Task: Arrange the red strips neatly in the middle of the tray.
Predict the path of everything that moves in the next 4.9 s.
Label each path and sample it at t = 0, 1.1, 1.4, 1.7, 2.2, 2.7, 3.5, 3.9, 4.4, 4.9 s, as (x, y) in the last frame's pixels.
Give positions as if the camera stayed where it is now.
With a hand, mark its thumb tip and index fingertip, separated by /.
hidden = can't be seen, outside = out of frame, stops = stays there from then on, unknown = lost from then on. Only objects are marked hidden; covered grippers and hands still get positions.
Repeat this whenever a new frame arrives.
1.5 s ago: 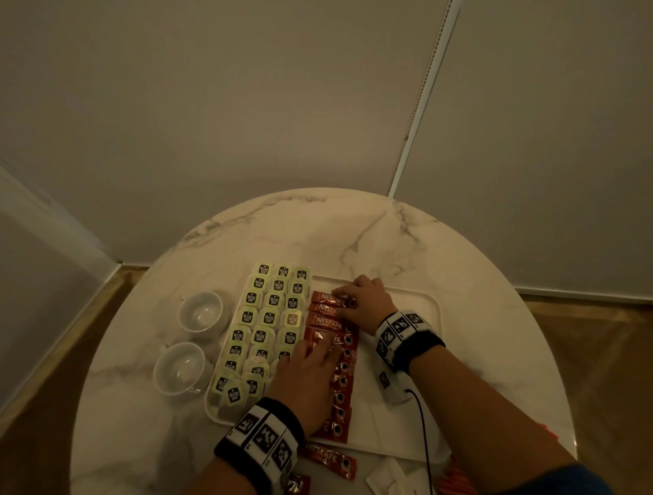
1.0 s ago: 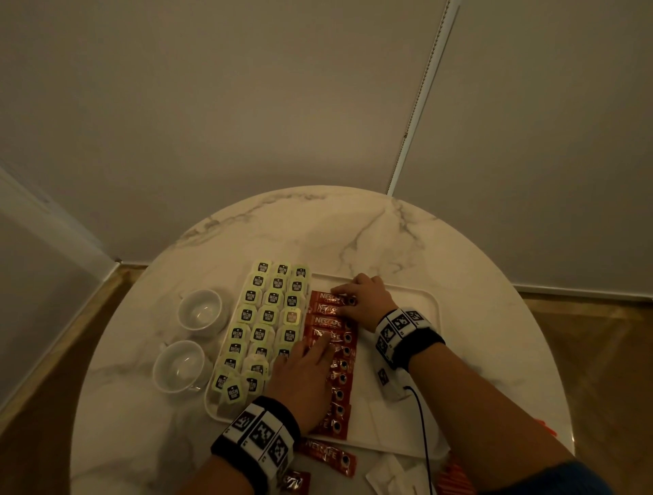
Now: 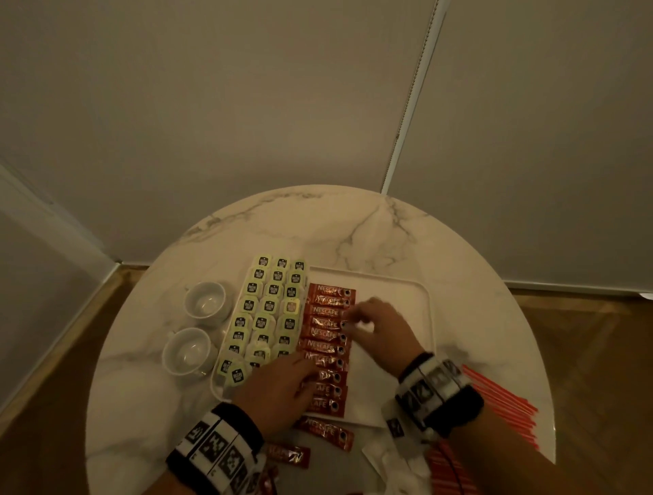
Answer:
red Nescafe sachet: (326, 431) (324, 463) (323, 464) (323, 466) (328, 423) (342, 329) (332, 273) (329, 273) (330, 264) (330, 264)
red Nescafe sachet: (287, 454) (287, 454) (287, 454) (287, 454) (287, 454) (291, 443) (305, 248) (316, 251) (334, 267) (345, 263)
left hand: (320, 377)/(326, 369) (312, 447)/(320, 431) (315, 446)/(329, 417) (315, 442)/(322, 440) (299, 433)/(307, 415) (287, 436)/(298, 424) (298, 255)/(307, 249) (307, 257)/(314, 252) (322, 269)/(330, 268) (333, 289)/(318, 251)
right hand: (343, 325)/(342, 319) (338, 456)/(339, 440) (335, 453)/(331, 426) (334, 446)/(333, 434) (342, 396)/(336, 395) (369, 326)/(356, 319) (358, 276)/(348, 276) (357, 277)/(348, 278) (347, 263)/(339, 249) (368, 270)/(359, 266)

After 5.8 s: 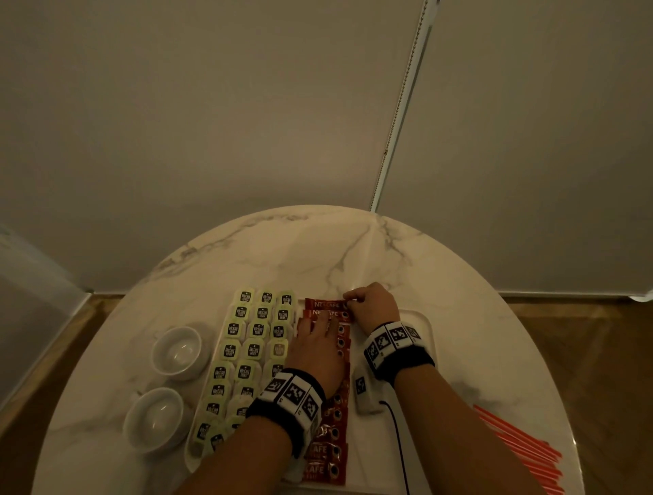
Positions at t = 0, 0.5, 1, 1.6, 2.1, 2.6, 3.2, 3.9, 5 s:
left hand: (340, 345)/(335, 310) (341, 351)/(332, 312) (348, 366)/(332, 324) (322, 356)/(312, 305) (279, 428)/(265, 359) (270, 418)/(257, 357) outside outside outside
right hand: (351, 298)/(344, 296) (347, 298)/(339, 291) (344, 302)/(328, 298) (353, 305)/(339, 296) (319, 338)/(322, 301) (322, 334)/(326, 298) outside outside outside

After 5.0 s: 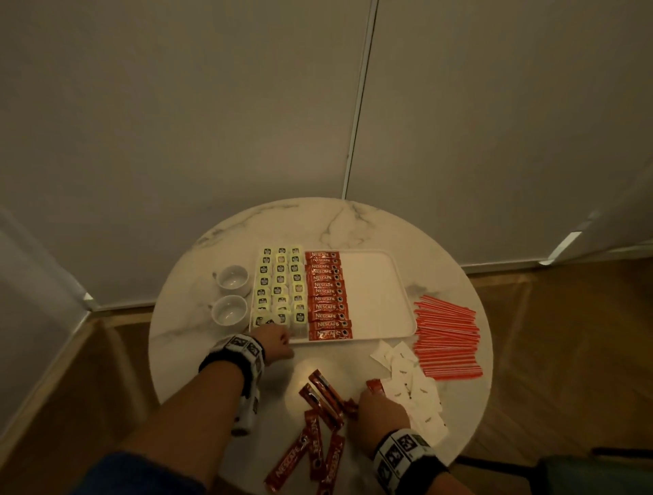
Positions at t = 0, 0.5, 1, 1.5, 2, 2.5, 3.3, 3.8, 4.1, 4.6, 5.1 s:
bunch of red Nescafe sachets: (323, 400) (314, 393) (343, 388) (356, 399) (345, 410) (359, 390) (324, 319) (307, 319) (312, 326) (309, 323) (307, 309)
red Nescafe sachet: (289, 460) (289, 460) (289, 460) (309, 406) hidden hidden hidden hidden hidden hidden hidden
red Nescafe sachet: (314, 444) (314, 444) (314, 444) (314, 444) (350, 422) hidden hidden hidden hidden hidden hidden
red Nescafe sachet: (332, 464) (332, 464) (332, 464) (332, 464) (332, 464) (351, 456) hidden hidden hidden hidden hidden
red Nescafe sachet: hidden hidden hidden hidden hidden hidden hidden hidden (335, 354) (342, 368) (342, 368)
red Nescafe sachet: hidden hidden hidden hidden hidden hidden hidden hidden hidden (350, 310) (337, 321)
left hand: (293, 352)/(284, 350) (275, 379)/(270, 357) (302, 447)/(294, 418) (301, 413)/(302, 410) (332, 435)/(331, 412) (336, 469)/(324, 455) (333, 287)/(346, 291) (320, 301)/(327, 296) (327, 306)/(335, 307) (333, 311)/(332, 308) (325, 328)/(323, 312)
right hand: (351, 411)/(356, 405) (311, 408)/(321, 382) (341, 395)/(346, 382) (358, 408)/(365, 391) (351, 420)/(357, 403) (354, 396)/(363, 389) (328, 295)/(334, 300) (315, 299)/(310, 297) (332, 298)/(327, 306) (347, 312)/(347, 305) (348, 318)/(347, 319)

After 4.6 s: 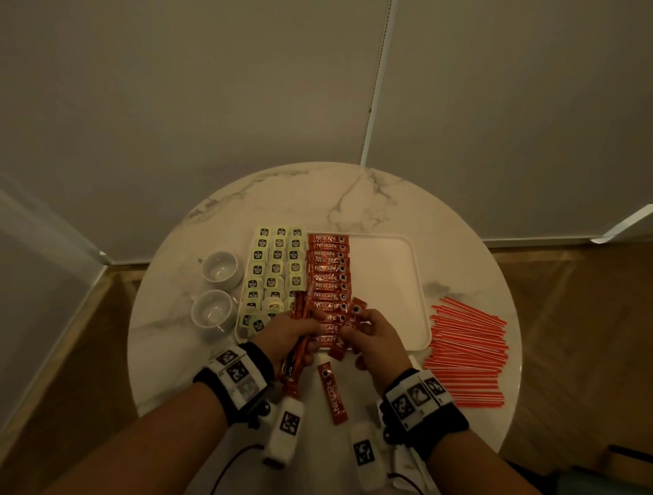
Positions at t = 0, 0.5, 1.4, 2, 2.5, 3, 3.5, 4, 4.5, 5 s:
bunch of red Nescafe sachets: (297, 339) (296, 321) (279, 322) (283, 338) (286, 324) (286, 323) (279, 323) (277, 331) (274, 333) (282, 329)
red Nescafe sachet: (347, 329) (331, 339) (328, 332) stops
red Nescafe sachet: hidden hidden hidden hidden (311, 318) (325, 305) (327, 305) (329, 314) stops
left hand: (326, 327)/(328, 320) (315, 346)/(315, 325) (293, 338)/(292, 327) (308, 316)/(310, 308) (298, 297)/(305, 289) (310, 303)/(308, 303) (302, 310)/(297, 303) (298, 319)/(295, 310) (295, 322)/(293, 312) (300, 311)/(302, 303)
right hand: (344, 329)/(346, 318) (345, 335)/(344, 335) (350, 329)/(344, 327) (329, 329)/(335, 318) (311, 333)/(317, 323) (337, 312)/(335, 303) (350, 305)/(341, 299) (350, 314)/(348, 309) (345, 312)/(345, 308) (353, 303)/(350, 302)

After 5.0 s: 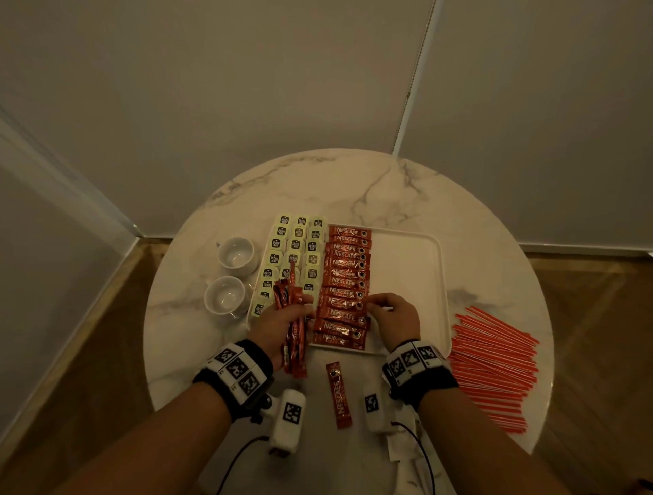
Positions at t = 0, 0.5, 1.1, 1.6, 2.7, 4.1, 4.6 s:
bunch of red Nescafe sachets: (292, 325) (307, 306) (302, 310) (298, 312) (298, 260) (243, 256) (256, 268)
red Nescafe sachet: hidden (339, 305) (344, 298) (333, 313) (376, 304) (346, 294) (345, 293)
red Nescafe sachet: hidden hidden hidden hidden (321, 289) (295, 257) (302, 270)
left hand: (312, 308)/(315, 300) (322, 287)/(336, 281) (317, 293)/(323, 289) (317, 296)/(317, 293) (303, 269)/(295, 281) (267, 249)/(266, 254) (280, 262)/(278, 267)
right hand: (369, 303)/(366, 302) (328, 318)/(330, 312) (359, 305)/(350, 313) (351, 316)/(345, 309) (395, 316)/(390, 313) (370, 291)/(360, 288) (365, 290)/(361, 286)

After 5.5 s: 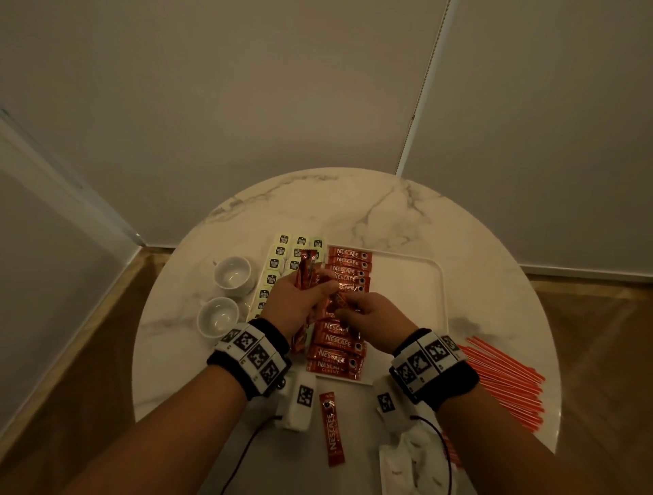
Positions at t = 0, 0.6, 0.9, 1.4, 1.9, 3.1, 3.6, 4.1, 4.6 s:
bunch of red Nescafe sachets: (305, 286) (292, 278) (291, 273) (281, 292) (292, 305) (331, 312) (333, 299) (354, 289) (344, 295)
red Nescafe sachet: (338, 300) (334, 287) (341, 279) (345, 294) (346, 295) hidden hidden hidden hidden
red Nescafe sachet: hidden hidden hidden hidden hidden hidden (377, 299) (389, 293) (394, 280)
left hand: (334, 282)/(331, 280) (314, 279)/(313, 284) (312, 276)/(310, 281) (304, 286)/(303, 288) (317, 286)/(316, 286) (355, 322)/(327, 267) (354, 304)/(360, 302) (373, 291)/(378, 288) (355, 292)/(358, 287)
right hand: (337, 308)/(333, 314) (357, 291)/(356, 293) (369, 283)/(366, 283) (370, 298)/(365, 293) (374, 288)/(376, 287) (343, 331)/(339, 306) (383, 321)/(381, 322) (401, 300)/(401, 306) (418, 278)/(424, 272)

